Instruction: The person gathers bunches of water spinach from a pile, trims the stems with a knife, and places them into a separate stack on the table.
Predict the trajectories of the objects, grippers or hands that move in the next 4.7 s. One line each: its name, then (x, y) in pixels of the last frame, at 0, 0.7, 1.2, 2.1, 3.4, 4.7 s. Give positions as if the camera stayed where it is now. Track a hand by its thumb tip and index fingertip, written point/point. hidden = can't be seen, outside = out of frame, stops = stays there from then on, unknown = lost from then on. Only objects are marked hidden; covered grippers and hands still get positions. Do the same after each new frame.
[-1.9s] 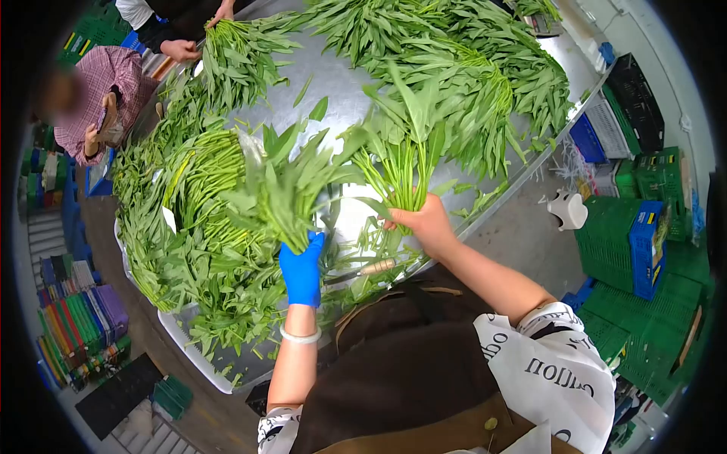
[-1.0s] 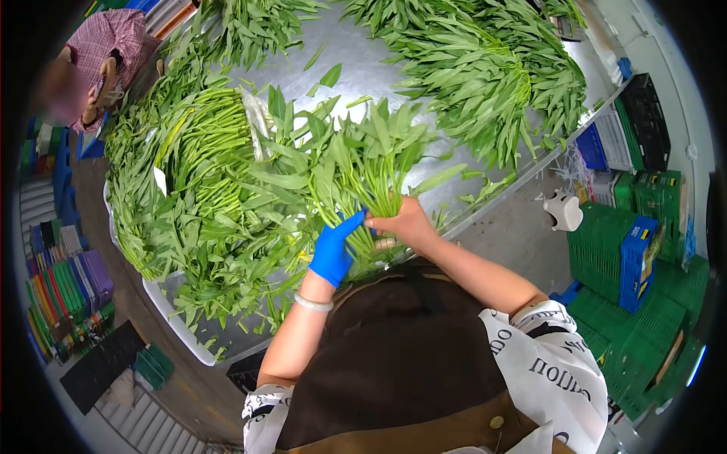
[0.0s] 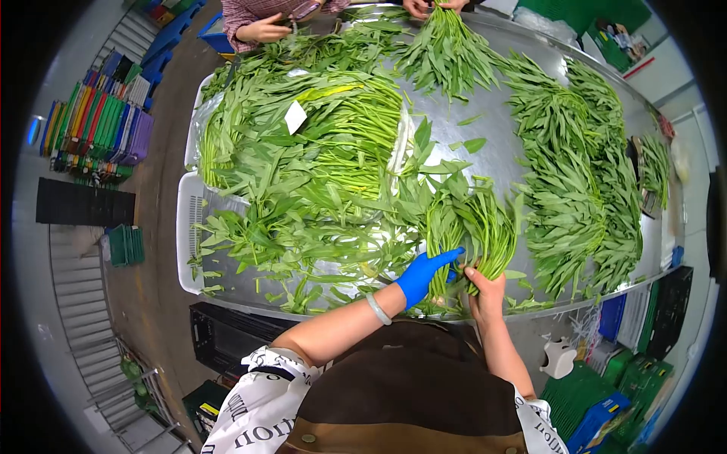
large water spinach bunch: (488, 233) (525, 236) (477, 240) (513, 228) (504, 242) (534, 244)
small water spinach bunch: (441, 227) (437, 215) (427, 225) (433, 218) (429, 219) (448, 249)
left hand: (455, 253)/(461, 253) (449, 253)/(455, 244) (432, 264)/(435, 262) (436, 259)/(439, 252) (431, 246)/(436, 237) (441, 267)/(447, 282)
right hand: (468, 271)/(478, 261) (493, 266)/(497, 254) (447, 276)/(455, 267) (490, 263)/(488, 254) (482, 265)/(487, 249) (500, 268)/(509, 252)

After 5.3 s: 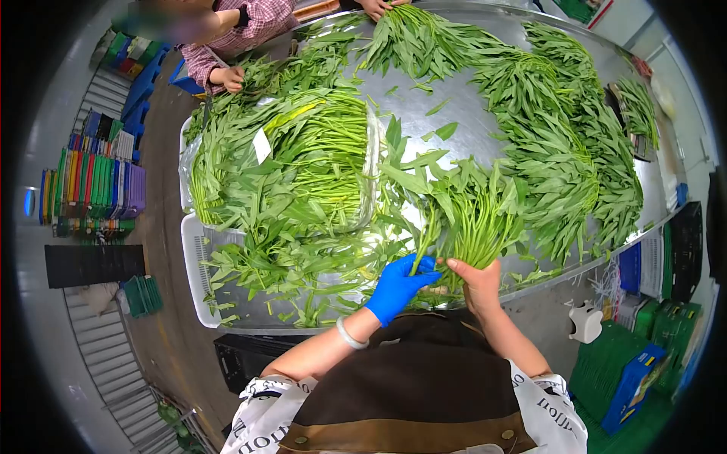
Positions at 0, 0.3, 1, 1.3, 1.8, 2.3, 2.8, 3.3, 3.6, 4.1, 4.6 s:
large water spinach bunch: (482, 216) (497, 212) (484, 201) (449, 227) (452, 216) (400, 251) (391, 249) (419, 233) (426, 224) (426, 234) (422, 220)
small water spinach bunch: (426, 225) (365, 204) (346, 183) hidden hidden hidden hidden hidden hidden hidden hidden
left hand: (437, 277)/(435, 264) (361, 242)/(358, 235) (383, 240)/(396, 239) (426, 263)/(434, 265) (423, 253)/(427, 243) (368, 214)/(398, 212) (344, 210)/(378, 206) (321, 211)/(322, 189) (433, 266)/(436, 257) (434, 314)/(436, 311) (437, 279)/(461, 252)
right hand: (451, 261)/(457, 244) (473, 245)/(478, 229) (450, 259)/(453, 247) (431, 279)/(432, 273) (435, 270)/(434, 256) (471, 283)/(469, 272) (472, 281)/(470, 269) (482, 274)/(483, 260) (473, 276)/(476, 255) (476, 275)/(476, 255) (468, 282)/(471, 271)

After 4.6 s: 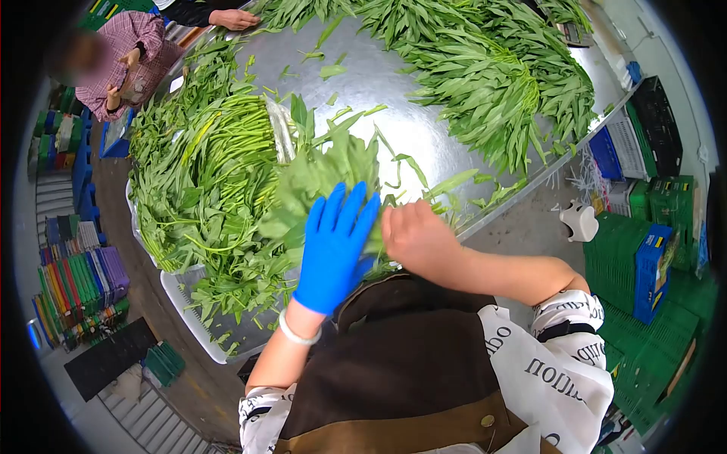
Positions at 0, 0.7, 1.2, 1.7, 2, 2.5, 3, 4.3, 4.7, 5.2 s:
large water spinach bunch: (332, 187) (350, 238) (320, 239) (333, 249) (358, 257) (360, 283) (390, 217) (511, 135) stops
wooden-handled knife: (379, 248) (379, 248) (379, 248) (379, 248) (379, 248) (379, 248) (379, 248) (379, 248) (383, 246) (401, 231)
handful of loose leaf scraps: hidden hidden hidden hidden (252, 288) (252, 288) hidden (254, 276) (208, 319) (191, 312)
left hand: (368, 242)/(377, 205) (354, 270)/(359, 244) (330, 265)/(340, 240) (351, 283)/(356, 244) (374, 291)/(381, 258) (384, 286)/(388, 273) (287, 210)/(294, 199) (294, 272)/(287, 259) (236, 324)/(236, 324) (232, 307)/(224, 300)
right hand: (408, 231)/(406, 219) (435, 174)/(431, 163) (362, 208)/(354, 175) (348, 226)/(348, 197) (388, 217)/(386, 211) (388, 253)/(350, 253) (464, 191)/(450, 173) (428, 230)/(411, 225) (409, 250)/(401, 238) (414, 240)/(416, 226)

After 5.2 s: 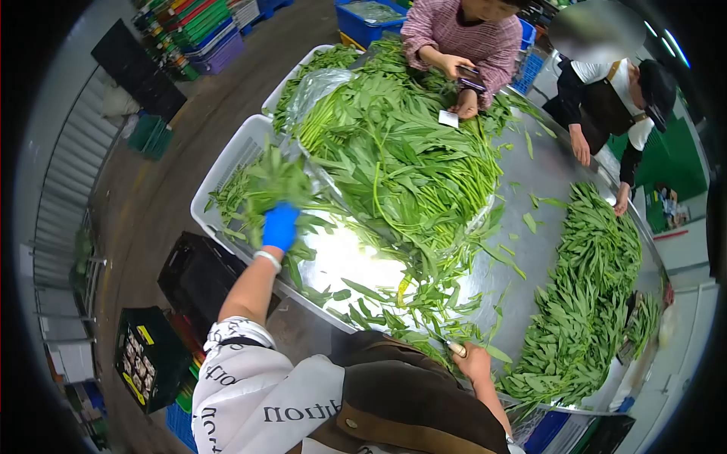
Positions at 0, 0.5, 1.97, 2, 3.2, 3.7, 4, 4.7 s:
wooden-handled knife: (445, 342) (433, 308) (457, 323) (455, 322) (452, 321) (452, 325) (459, 313) (459, 300)
handful of loose leaf scraps: (276, 184) (273, 206) stops
water spinach sprig: hidden hidden (377, 161) (373, 160) (249, 128) hidden hidden hidden
left hand: (292, 224)/(296, 213) (392, 314)/(404, 306) (368, 158)/(381, 152) (365, 158)/(378, 152) (232, 139)/(227, 136) (277, 198)/(277, 172) (330, 232)/(331, 214) (328, 224)/(327, 209)
right hand: (454, 356)/(464, 351) (430, 328)/(429, 317) (457, 338)/(463, 336) (457, 339)/(462, 336) (455, 340)/(463, 336) (454, 345)/(463, 340) (464, 320)/(471, 310) (425, 182)/(428, 175)

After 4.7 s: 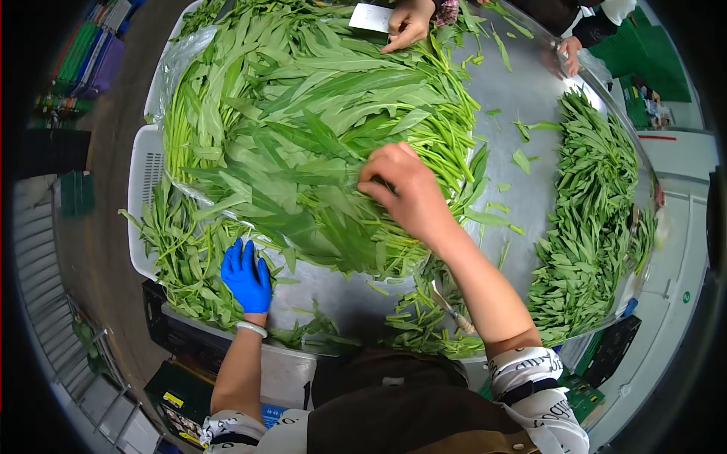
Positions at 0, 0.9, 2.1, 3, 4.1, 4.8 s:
water spinach bunch with a yellow leaf: hidden hidden hidden (352, 255) (370, 230) (347, 249)
left hand: (260, 261)/(249, 243) (261, 261)/(249, 243) (261, 261)/(249, 245) (243, 269)/(230, 256) (387, 260)/(428, 236) (366, 276)/(403, 264)
right hand: (367, 190)/(368, 179) (403, 141)/(399, 137) (469, 176)/(454, 179) (384, 314)/(369, 302) (434, 276)/(460, 243) (425, 236)/(424, 217)

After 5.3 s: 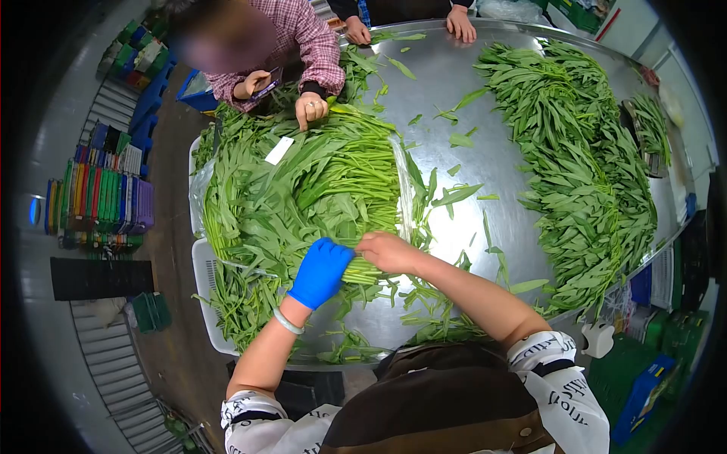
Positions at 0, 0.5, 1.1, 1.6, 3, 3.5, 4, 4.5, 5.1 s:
water spinach bunch with a yellow leaf: (324, 264) (319, 273) (324, 269) (331, 266) (218, 286) (323, 290) (317, 276) (363, 230) (341, 194)
left hand: (339, 272)/(350, 254) (332, 280)/(340, 254) (337, 280)/(347, 264) (344, 271)/(353, 258) (239, 294)/(217, 275) (332, 303)/(329, 272) (260, 306)/(246, 246) (298, 243)/(303, 222) (287, 223)/(299, 206)
right hand: (363, 254)/(356, 250) (355, 268)/(341, 264) (342, 156)/(350, 147) (348, 145)/(352, 132) (328, 273)/(323, 261) (350, 321)/(349, 324) (363, 353)/(350, 331) (358, 291)/(353, 267) (366, 262)/(357, 254)

